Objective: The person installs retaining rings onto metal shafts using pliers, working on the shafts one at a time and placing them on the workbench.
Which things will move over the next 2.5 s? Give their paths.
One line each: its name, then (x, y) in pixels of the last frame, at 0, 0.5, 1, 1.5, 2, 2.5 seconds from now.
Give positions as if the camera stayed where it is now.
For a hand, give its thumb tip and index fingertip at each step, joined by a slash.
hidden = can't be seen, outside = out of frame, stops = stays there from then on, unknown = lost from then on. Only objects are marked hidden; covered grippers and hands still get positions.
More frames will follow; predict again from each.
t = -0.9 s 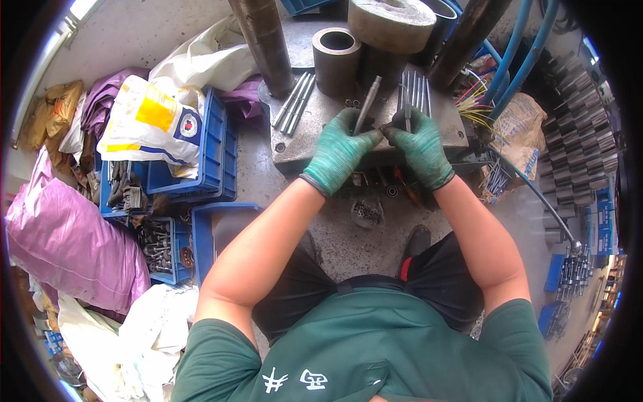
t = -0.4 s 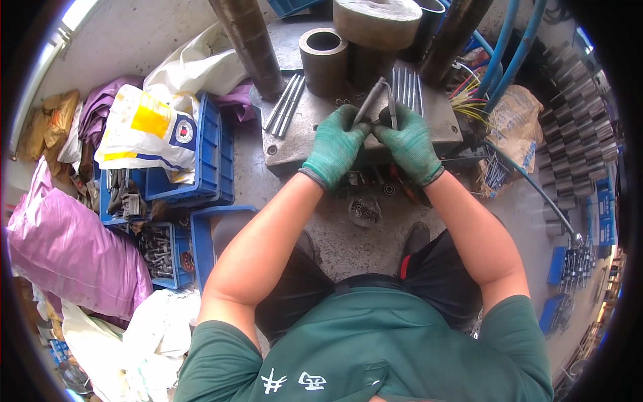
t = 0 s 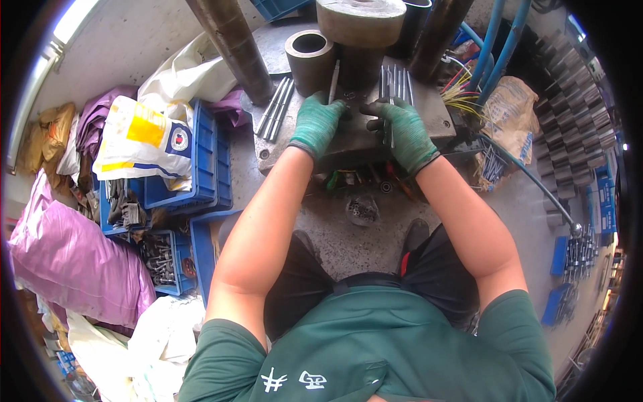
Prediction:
metal shaft: (333, 88) (334, 87) (333, 91) (330, 94) (341, 99) (353, 117)
retaining ring pliers: (389, 119) (384, 106) (383, 123) (381, 125) (394, 115) (405, 124)
left hand: (341, 103)/(339, 101) (346, 107)/(350, 113) (344, 110)/(348, 113) (341, 113)/(337, 117) (339, 112)/(347, 108) (336, 129)/(340, 112)
right hand: (375, 107)/(373, 103) (380, 124)/(374, 106) (406, 137)/(387, 110) (404, 141)/(383, 112) (408, 130)/(394, 105) (415, 139)/(399, 114)

